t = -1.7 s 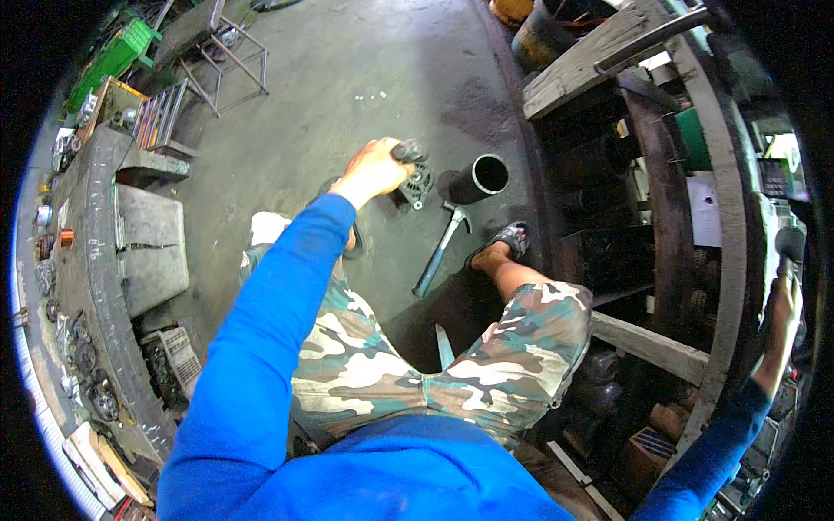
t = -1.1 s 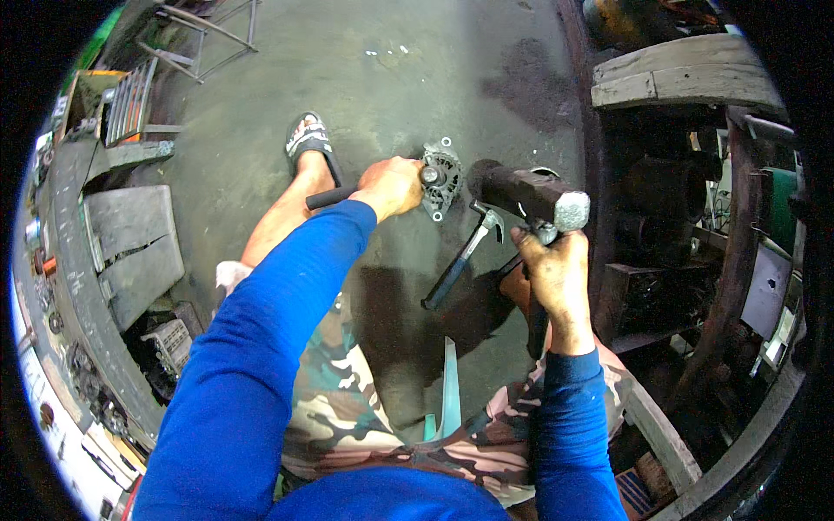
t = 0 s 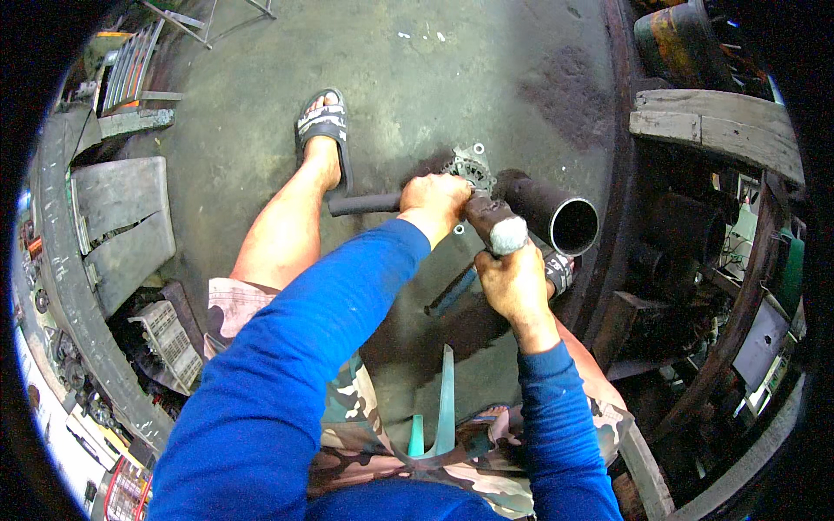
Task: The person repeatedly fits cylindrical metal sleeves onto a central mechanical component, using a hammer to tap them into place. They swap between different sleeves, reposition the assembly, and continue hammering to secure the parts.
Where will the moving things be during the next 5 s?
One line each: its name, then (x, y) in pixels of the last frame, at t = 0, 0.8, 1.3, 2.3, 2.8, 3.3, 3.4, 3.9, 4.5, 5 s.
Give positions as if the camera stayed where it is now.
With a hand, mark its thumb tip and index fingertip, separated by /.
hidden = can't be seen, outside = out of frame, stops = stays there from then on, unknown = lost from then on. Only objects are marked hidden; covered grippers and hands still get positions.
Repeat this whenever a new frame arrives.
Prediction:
steel-handled sledgehammer: (503, 242) (505, 239) (504, 237) (510, 234) (551, 257) (598, 357) (603, 360) (620, 358) (620, 356) (598, 348)
black-handled ball-peen hammer: (391, 202) (394, 203) (396, 205) (397, 203) (398, 204) (390, 210) (391, 237) (435, 258) (442, 256) (442, 256)
alternator housing with rotor: (469, 178) (469, 178) (469, 178) (469, 178) (469, 178) (469, 178) (469, 178) (469, 178) (464, 181) (453, 184)
left hand: (452, 204)/(450, 202) (455, 202)/(453, 201) (458, 206)/(457, 203) (460, 200)/(456, 201) (453, 200)/(450, 194) (404, 156)/(398, 162) (396, 182)/(392, 186) (418, 225)/(391, 218) (468, 204)/(420, 146) (454, 205)/(405, 153)
right hand: (481, 253)/(497, 228) (484, 251)/(498, 226) (482, 251)/(497, 231) (483, 246)/(501, 229) (524, 273)/(535, 238) (623, 312)/(615, 312) (634, 308)/(628, 311) (645, 315)/(638, 312) (641, 315)/(633, 314) (616, 299)/(609, 300)

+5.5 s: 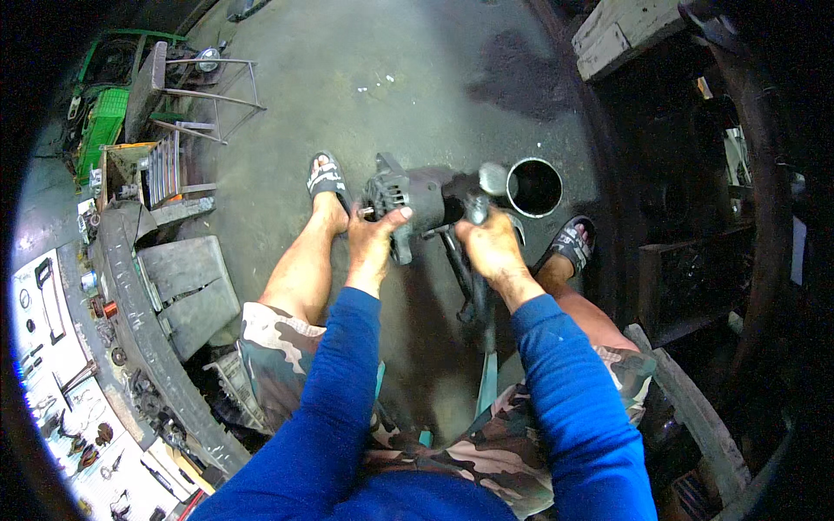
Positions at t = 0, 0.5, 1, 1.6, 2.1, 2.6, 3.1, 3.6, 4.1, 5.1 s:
steel-handled sledgehammer: (483, 254) (503, 242) (534, 291) (532, 388) (540, 374) (568, 493) hidden hidden hidden hidden
alternator housing with rotor: (388, 206) (347, 178) (243, 372) outside outside (229, 441) (310, 389) (322, 393) (340, 350) (312, 330)
small gray metal sleeve: (433, 197) (411, 144) stops
left hand: (406, 208)/(378, 190) (349, 179)/(362, 165) (201, 345)/(277, 242) (206, 490)/(246, 489) (203, 470)/(230, 472) (304, 413)/(318, 343) (256, 340)/(314, 287) (256, 346)/(319, 292) (284, 324)/(329, 285) (307, 286)/(345, 260)
right hand: (468, 217)/(475, 212) (485, 220)/(487, 211) (521, 250)/(522, 241) (539, 355)/(538, 347) (554, 346)/(550, 332) (595, 476)/(582, 466) unknown

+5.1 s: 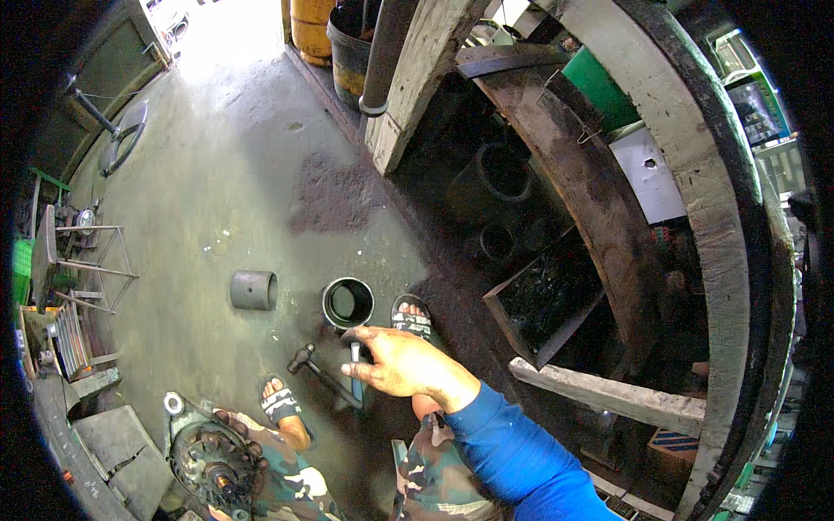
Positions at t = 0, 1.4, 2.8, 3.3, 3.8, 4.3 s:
alternator housing with rotor: (211, 458) (190, 482) (217, 445) (254, 484) (274, 482) (247, 473)
wide metal sleeve with hole: hidden hidden (417, 492) outside outside (305, 507)
left hand: (202, 430)/(223, 404) (228, 435)/(248, 416) (188, 436)/(214, 419) (205, 464)/(245, 449) (219, 451)/(267, 446) (216, 450)/(239, 438)
right hand: (347, 368)/(352, 334) (454, 167)/(464, 153) (462, 518)/(466, 500) outside outside/(339, 489) (332, 488)/(283, 484)

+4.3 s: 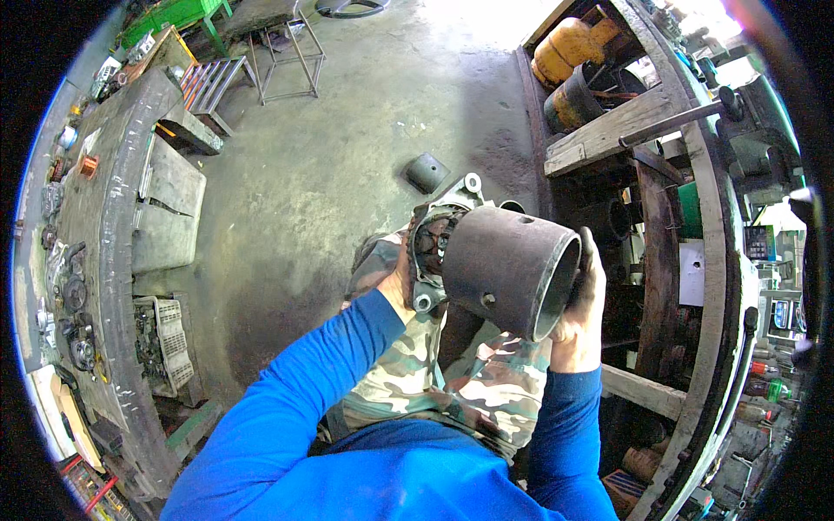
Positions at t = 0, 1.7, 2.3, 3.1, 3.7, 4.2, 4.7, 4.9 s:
alternator housing with rotor: (437, 244) (435, 215) (458, 214) (445, 216) (422, 209) (413, 213) (408, 213) (414, 222)
wide metal sleeve with hole: (511, 271) (476, 276) (497, 282) (594, 243) (573, 222) (561, 226) stops
left hand: (436, 210)/(476, 212) (420, 194)/(478, 207) (433, 278)/(471, 212) (469, 243)/(473, 231) (419, 191)/(441, 192) (416, 199)/(432, 200) stops
right hand: (586, 237)/(549, 229) (465, 339)/(526, 239) (431, 336)/(505, 233) (558, 315)/(599, 233) (557, 238)/(580, 211) (549, 236)/(568, 215) (512, 271)/(516, 267) (520, 234)/(518, 240)

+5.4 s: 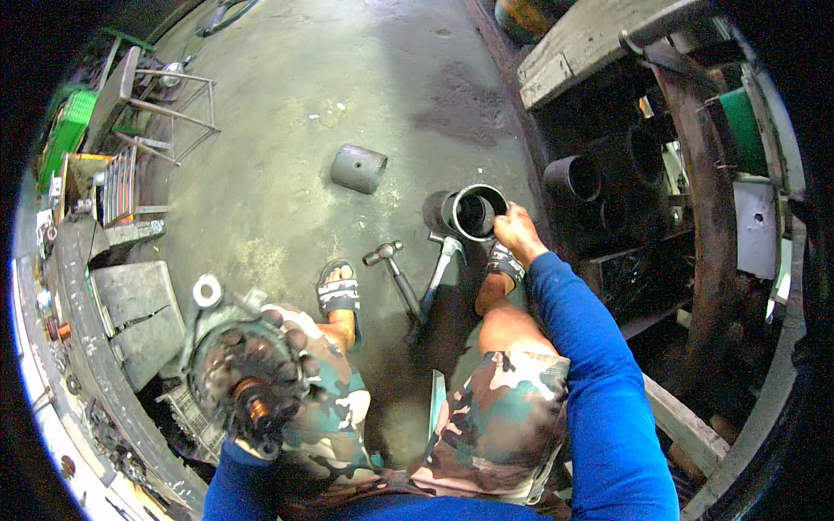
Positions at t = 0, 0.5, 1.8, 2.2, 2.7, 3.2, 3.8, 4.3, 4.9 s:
alternator housing with rotor: (245, 370) (267, 354) (254, 324) (247, 331) (226, 374) (230, 355) (237, 379) (245, 364) (251, 347)
wide metal sleeve with hole: (474, 212) (495, 377) outside outside outside outside outside outside outside
left hand: (220, 348)/(271, 315) (220, 326)/(271, 300) (221, 333)/(283, 333) (215, 336)/(267, 341) (238, 400)/(275, 386) (254, 392)/(307, 372) (274, 417)/(320, 395) (250, 410)/(303, 372) (242, 339)/(301, 330)
right hand: (498, 219)/(505, 215) (563, 357)/(549, 337) (322, 506)/(290, 459) (325, 497)/(294, 458) outside/(281, 489) outside outside outside (294, 504)/(252, 505)

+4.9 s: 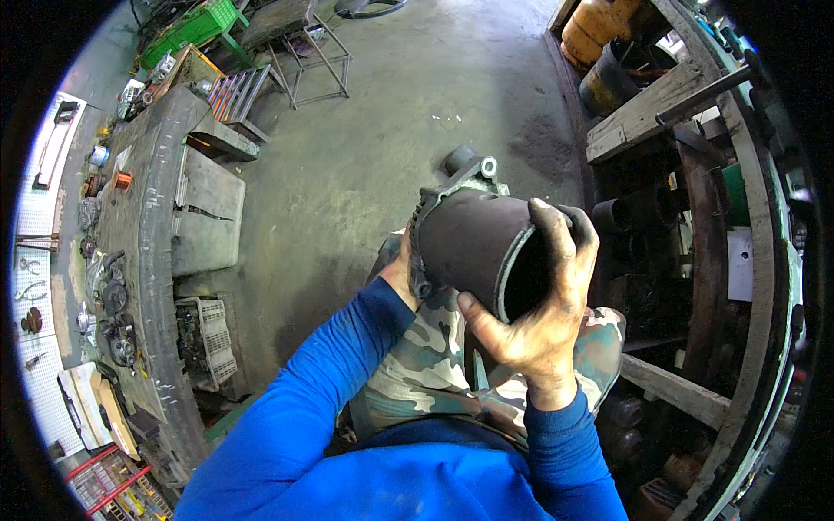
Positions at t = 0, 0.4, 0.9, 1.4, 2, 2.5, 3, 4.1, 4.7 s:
alternator housing with rotor: (440, 202) (450, 230) (458, 248) (468, 239) (485, 194) (471, 210) (472, 187) (466, 226) (442, 235)
wide metal sleeve with hole: (485, 250) (510, 249) (520, 225) (507, 187) (506, 269) (470, 296) (483, 263) (534, 218) (495, 167)
left hand: (439, 192)/(493, 197) (453, 192)/(510, 197) (473, 188)/(524, 191) (466, 197)/(502, 190) (460, 204)/(516, 210) (435, 248)/(488, 248) (434, 221)/(491, 218) (460, 195)/(506, 190) (475, 214)/(499, 212)
right hand: (477, 297)/(537, 204) (504, 282)/(571, 200) (514, 231)/(571, 162) (495, 162)/(522, 125) (468, 296)/(566, 214) (413, 343)/(445, 301) (430, 296)/(515, 220) (547, 224)/(565, 220) (467, 181)/(472, 169)

